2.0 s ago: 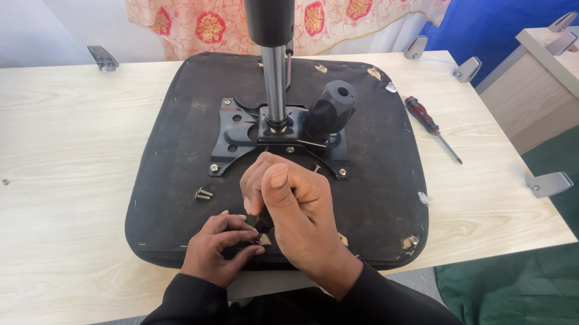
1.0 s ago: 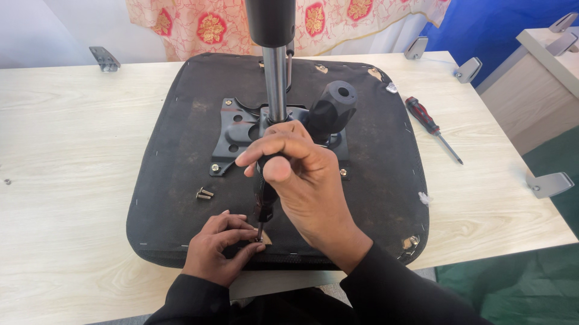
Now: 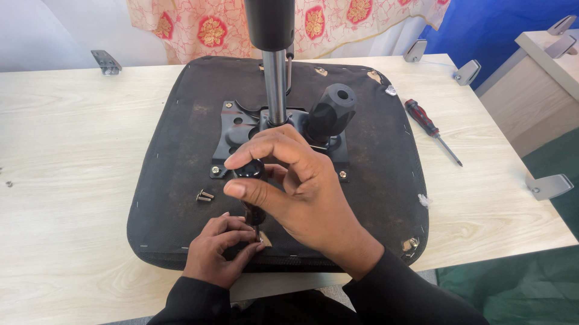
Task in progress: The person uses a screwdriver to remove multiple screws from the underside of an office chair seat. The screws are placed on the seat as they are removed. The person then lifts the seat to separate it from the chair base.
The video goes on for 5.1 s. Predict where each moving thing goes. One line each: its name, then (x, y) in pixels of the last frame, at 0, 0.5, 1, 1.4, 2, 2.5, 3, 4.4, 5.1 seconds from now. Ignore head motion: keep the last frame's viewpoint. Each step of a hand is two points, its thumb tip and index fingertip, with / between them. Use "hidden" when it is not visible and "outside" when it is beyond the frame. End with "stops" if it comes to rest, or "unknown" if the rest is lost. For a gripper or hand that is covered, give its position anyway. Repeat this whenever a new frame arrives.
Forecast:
black-handled screwdriver: (252, 197) (247, 200) (250, 199) (250, 196) (253, 195) (253, 195) (256, 193) (262, 184) (272, 184)
right hand: (233, 187)/(231, 162) (232, 196)/(222, 170) (240, 186)/(227, 166) (251, 174)/(229, 162) (242, 180)/(228, 158) (256, 174)/(235, 163) (259, 169)/(232, 154) (262, 165)/(237, 154) (260, 170)/(247, 152)

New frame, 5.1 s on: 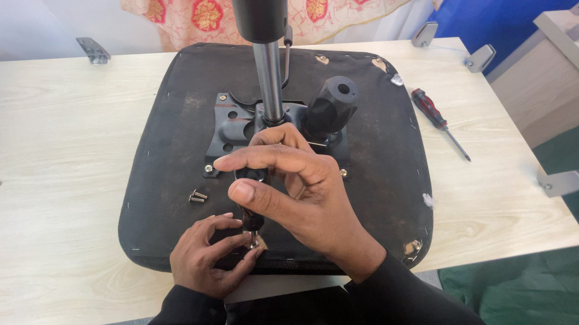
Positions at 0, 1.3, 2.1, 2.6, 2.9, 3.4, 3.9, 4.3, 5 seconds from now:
black-handled screwdriver: (253, 201) (233, 210) (236, 201) (239, 199) (244, 203) (247, 205) (245, 203) (247, 200) (235, 206)
right hand: (239, 187)/(225, 166) (218, 207)/(206, 182) (244, 174)/(222, 154) (244, 173)/(221, 152) (240, 184)/(233, 159) (244, 190)/(237, 164) (254, 175)/(235, 158) (265, 159)/(248, 143) (250, 166)/(219, 166)

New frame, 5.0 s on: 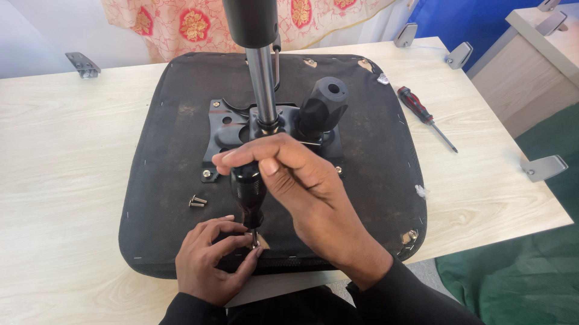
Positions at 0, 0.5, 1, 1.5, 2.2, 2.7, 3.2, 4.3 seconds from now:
right hand: (263, 158)/(231, 160) (254, 179)/(236, 162) (257, 172)/(239, 156) (267, 164)/(242, 155) (249, 183)/(231, 167) (246, 187)/(234, 165) (239, 195)/(226, 170) (236, 199)/(228, 176)

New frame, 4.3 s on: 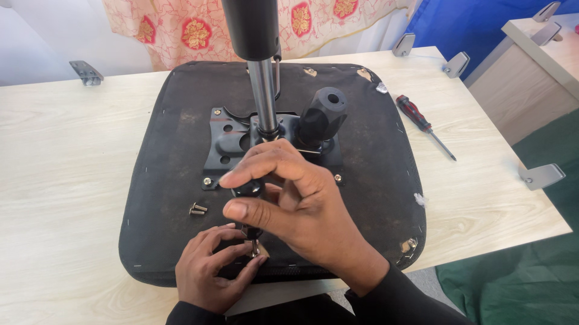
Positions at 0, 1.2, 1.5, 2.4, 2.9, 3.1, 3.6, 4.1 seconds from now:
black-handled screwdriver: (251, 211) (248, 204) (248, 207) (255, 198) (256, 195) (252, 200) (245, 205) (244, 207)
right hand: (238, 204)/(229, 182) (249, 188)/(231, 167) (244, 193)/(232, 168) (263, 165)/(235, 157) (259, 157)/(235, 153) (253, 170)/(235, 159) (251, 175)/(225, 169) (247, 180)/(225, 171)

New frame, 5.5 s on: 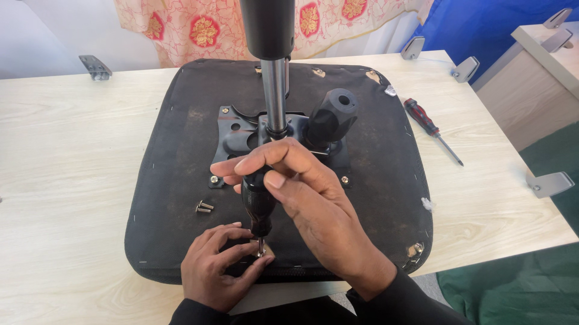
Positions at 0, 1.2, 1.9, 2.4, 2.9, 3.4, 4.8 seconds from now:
black-handled screwdriver: (259, 204) (254, 210) (246, 211) (245, 216) (241, 217) (238, 222) (248, 213)
right hand: (264, 173)/(241, 171) (236, 202)/(228, 179) (238, 192)/(216, 181) (240, 193)/(212, 185) (230, 222)/(208, 205) (216, 235)/(203, 207) (248, 210)/(229, 199)

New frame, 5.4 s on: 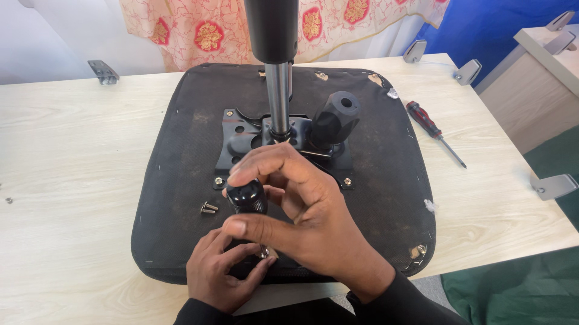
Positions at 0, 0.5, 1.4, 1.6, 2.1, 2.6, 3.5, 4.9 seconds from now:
black-handled screwdriver: (252, 209) (256, 203) (254, 201) (255, 204) (255, 206) (256, 205) (258, 203) (266, 197)
right hand: (237, 222)/(237, 183) (243, 200)/(234, 172) (255, 188)/(238, 165) (239, 209)/(231, 175) (241, 211)/(230, 184) (245, 210)/(241, 175) (246, 207)/(238, 176) (259, 192)/(250, 157)

